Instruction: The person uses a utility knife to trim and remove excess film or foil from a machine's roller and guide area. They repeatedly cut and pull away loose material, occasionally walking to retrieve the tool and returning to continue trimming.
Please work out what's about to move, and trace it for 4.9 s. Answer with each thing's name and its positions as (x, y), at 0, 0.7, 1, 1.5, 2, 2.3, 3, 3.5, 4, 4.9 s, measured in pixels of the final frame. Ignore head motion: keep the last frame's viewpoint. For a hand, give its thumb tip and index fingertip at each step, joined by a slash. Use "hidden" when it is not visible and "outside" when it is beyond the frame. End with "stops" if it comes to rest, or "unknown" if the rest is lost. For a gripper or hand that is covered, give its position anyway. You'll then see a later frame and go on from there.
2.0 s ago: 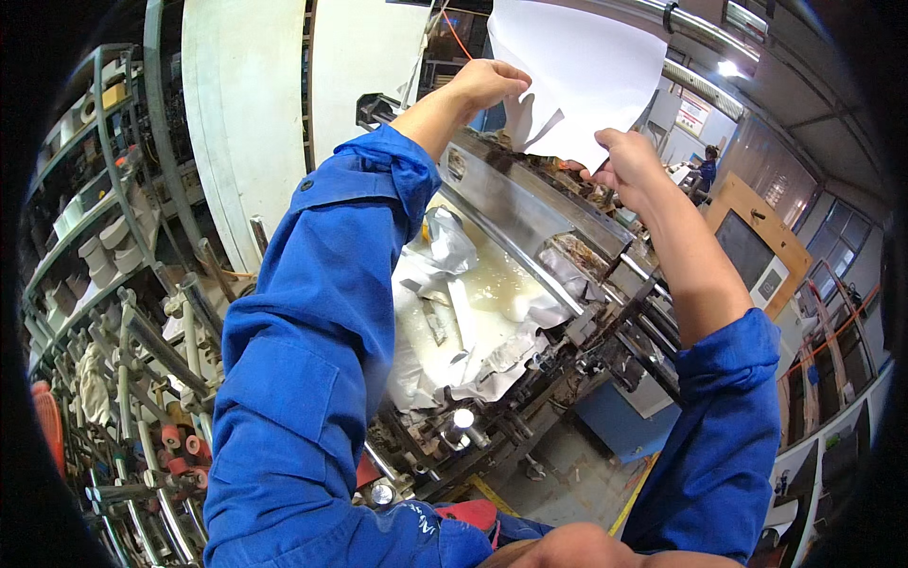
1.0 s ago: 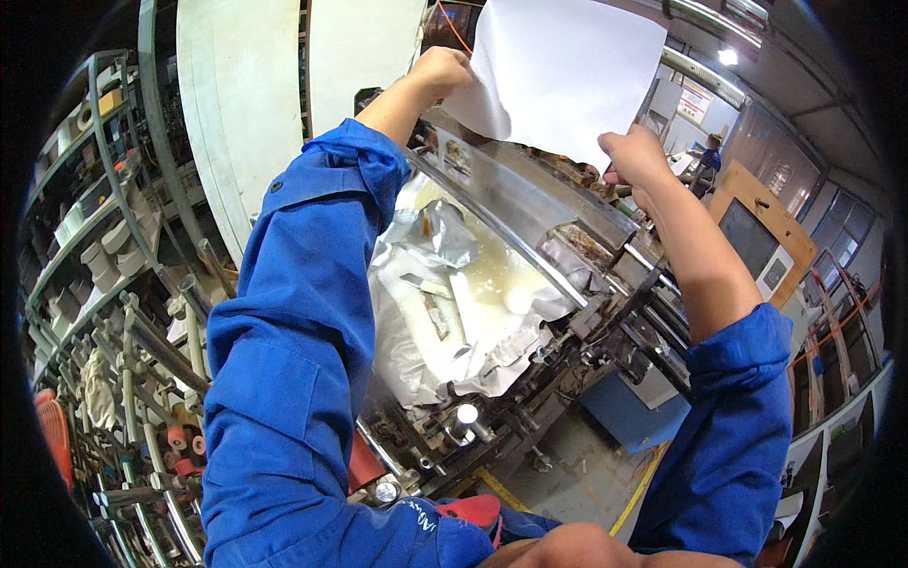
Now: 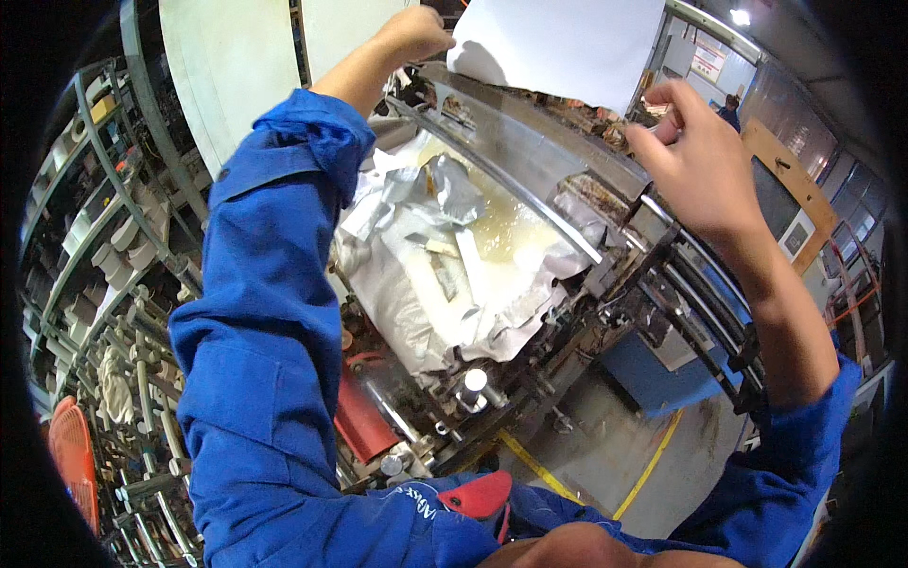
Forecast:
large white paper sheet: (556, 43) (546, 67) stops
left hand: (445, 47)/(432, 24) (380, 506)/(368, 452) outside/(281, 561) (348, 500)/(318, 480) (344, 494)/(338, 499) (343, 509)/(341, 509) (310, 480)/(305, 486) (309, 478)/(304, 486) (304, 476)/(300, 484) (322, 519)/(314, 533)
right hand: (643, 136)/(655, 114) (544, 459)/(544, 456) (547, 454)/(547, 452) (415, 485)/(416, 465) (344, 456)/(379, 465) (345, 466)/(382, 472) (554, 407)/(567, 414) (648, 366)/(650, 369) (695, 289)/(694, 282) (619, 406)/(619, 400)

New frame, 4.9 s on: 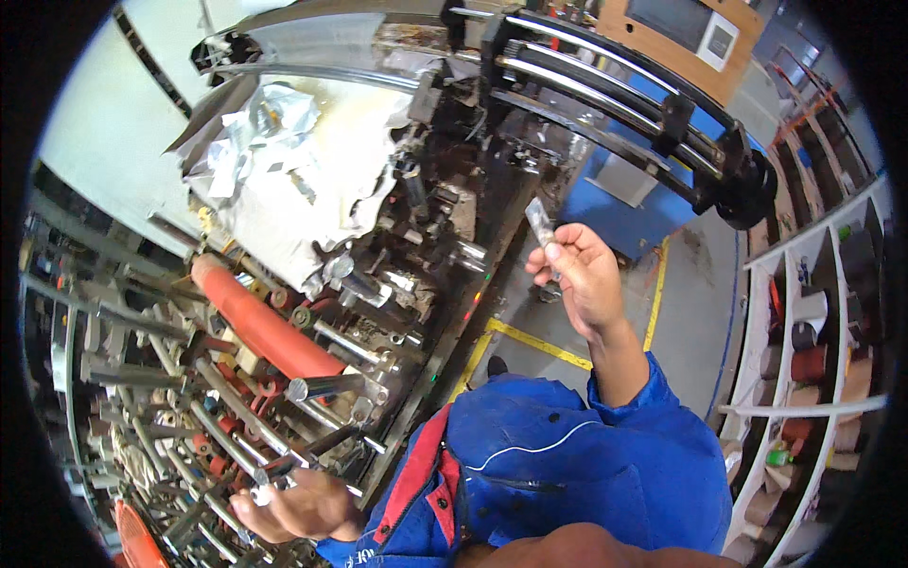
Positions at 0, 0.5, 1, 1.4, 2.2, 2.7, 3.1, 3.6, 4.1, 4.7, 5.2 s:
thin metal blade: (545, 239) (423, 305) (435, 287) (423, 255) (253, 50) (329, 28) (336, 30) (337, 30) (338, 31) (347, 25) (331, 31)
left hand: (278, 475)/(262, 489) (415, 314)/(404, 294) (408, 301)/(408, 298) (420, 246)/(416, 246) (250, 51)/(251, 65) (323, 31)/(325, 39) (326, 36)/(334, 44) (329, 34)/(335, 42) (328, 35)/(334, 44) (339, 27)/(340, 35) (318, 39)/(311, 42)
right hand: (551, 245)/(549, 238) (453, 318)/(447, 300) (482, 280)/(470, 269) (476, 300)/(467, 286) (556, 291)/(553, 289) (549, 293)/(547, 290) (552, 292)/(550, 290) (554, 294)/(551, 292) (555, 296)/(552, 293) (552, 294)/(549, 290) (557, 284)/(554, 282)

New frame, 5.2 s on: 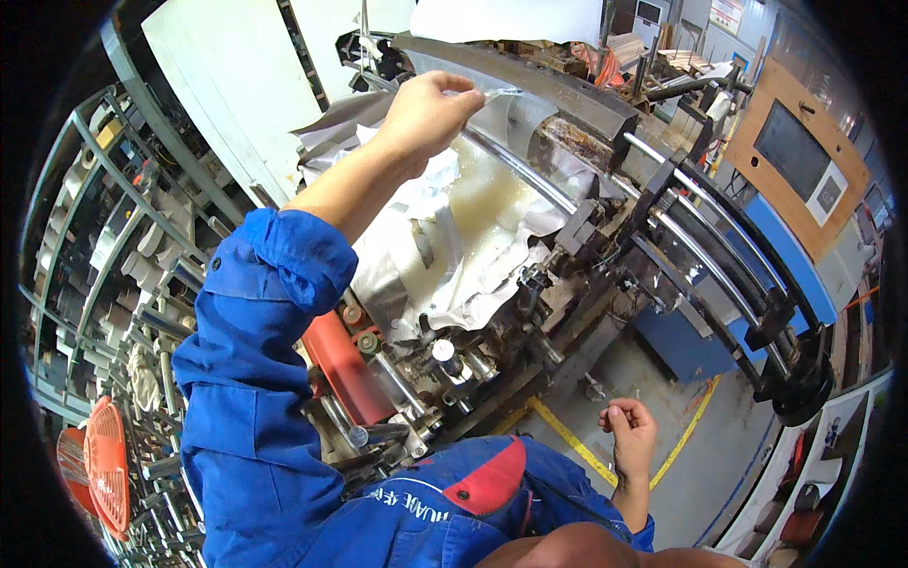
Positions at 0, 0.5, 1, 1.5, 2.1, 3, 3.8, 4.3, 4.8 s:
thin metal blade: (495, 94) (508, 102) (615, 226) (620, 356) (669, 333) (628, 372) hidden hidden hidden
left hand: (481, 98)/(471, 95) (499, 116)/(486, 66) (587, 245)/(592, 162) (594, 381)/(612, 308) (450, 450)/(461, 413) (399, 451)/(383, 442) (419, 451)/(394, 447) (406, 444)/(384, 431) (390, 424)/(401, 410)
right hand: (612, 407)/(610, 404) (603, 406)/(602, 401) (591, 380)/(591, 369) (609, 376)/(596, 369) (669, 334)/(662, 340) (639, 385)/(640, 377) (733, 300)/(724, 297) (721, 276)/(714, 279) (587, 437)/(588, 442)

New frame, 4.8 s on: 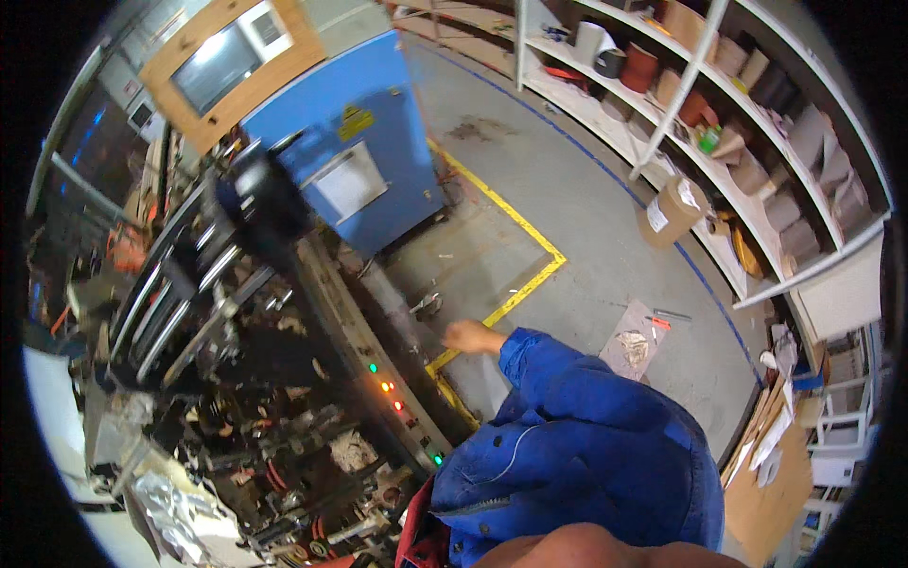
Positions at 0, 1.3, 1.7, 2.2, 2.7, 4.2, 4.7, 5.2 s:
orange utility knife: (658, 322) (658, 322) (658, 322) (658, 322) (658, 322) (661, 324) (668, 306) (746, 293)
left hand: outside/(330, 565) (478, 210)/(473, 214) (526, 170)/(522, 170) (532, 189)/(522, 193) (615, 94)/(613, 94) (681, 228)/(684, 227) (679, 236)/(682, 232) (729, 281)/(724, 290)
right hand: (445, 348)/(454, 344) (628, 333)/(621, 338) (612, 317)/(611, 323) (686, 209)/(684, 211) (639, 270)/(634, 279) (648, 315)/(644, 322) (656, 309)/(655, 310) (728, 289)/(737, 301)

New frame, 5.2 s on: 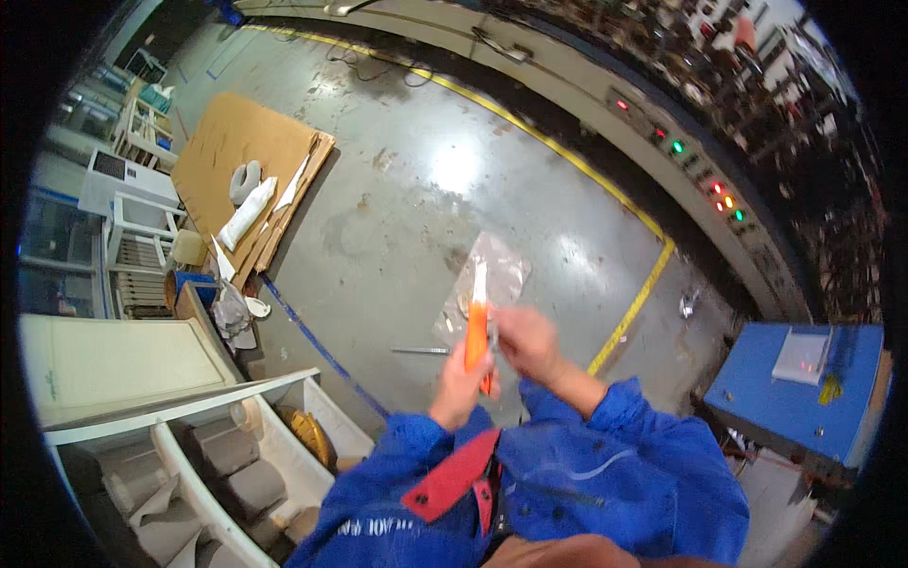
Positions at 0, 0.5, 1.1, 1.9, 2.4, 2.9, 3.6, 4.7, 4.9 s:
orange utility knife: (477, 329) (728, 244) (763, 128) (824, 84) hidden hidden hidden hidden hidden
left hand: (486, 356)/(488, 344) (672, 304)/(702, 249) (677, 88)/(689, 70) outside unknown
right hand: (499, 338)/(491, 315) (723, 249)/(705, 230) (760, 147)/(744, 146) (814, 110)/(828, 113) unknown

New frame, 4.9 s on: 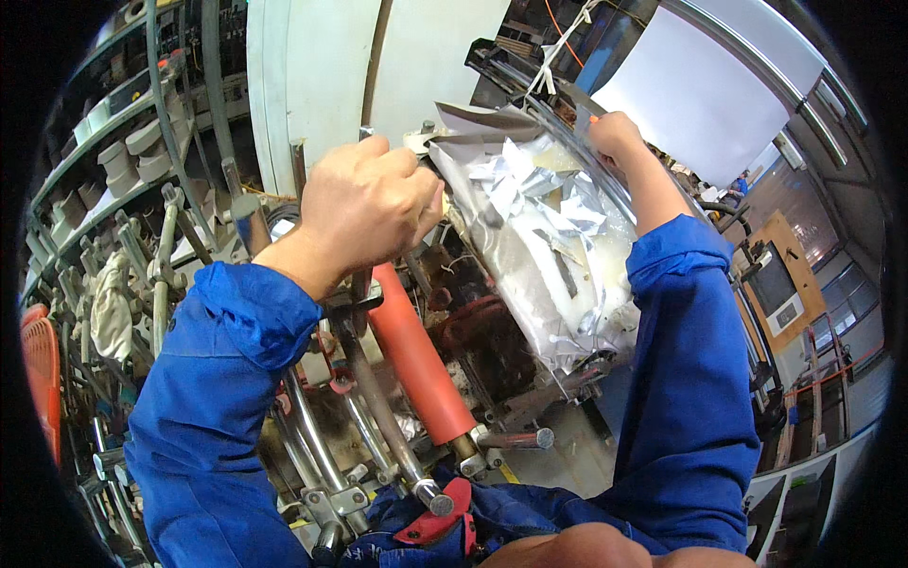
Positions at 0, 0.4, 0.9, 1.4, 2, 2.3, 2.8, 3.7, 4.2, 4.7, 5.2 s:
orange utility knife: (593, 121) (611, 134) (645, 167) (678, 205) (702, 241) (735, 274) (681, 422) (657, 413) (694, 372) (689, 382) (676, 396)
left hand: (435, 186)/(403, 200) (434, 188)/(407, 194) (432, 182)/(409, 184) (432, 177)/(409, 177) (435, 172)/(408, 177) (425, 176)/(399, 177) (402, 157)/(365, 172) (363, 139)/(323, 151) (354, 132)/(311, 143) (335, 121)/(297, 117) (343, 121)/(297, 122)
right hand: (590, 127)/(596, 142) (605, 130)/(612, 157) (640, 160)/(647, 198) (674, 198)/(676, 229) (702, 246)/(702, 258) (735, 288)/(734, 266) (676, 435)/(676, 415) (671, 401)/(654, 409) (688, 381)/(702, 367) (690, 373)/(703, 355) (684, 385)/(677, 378)

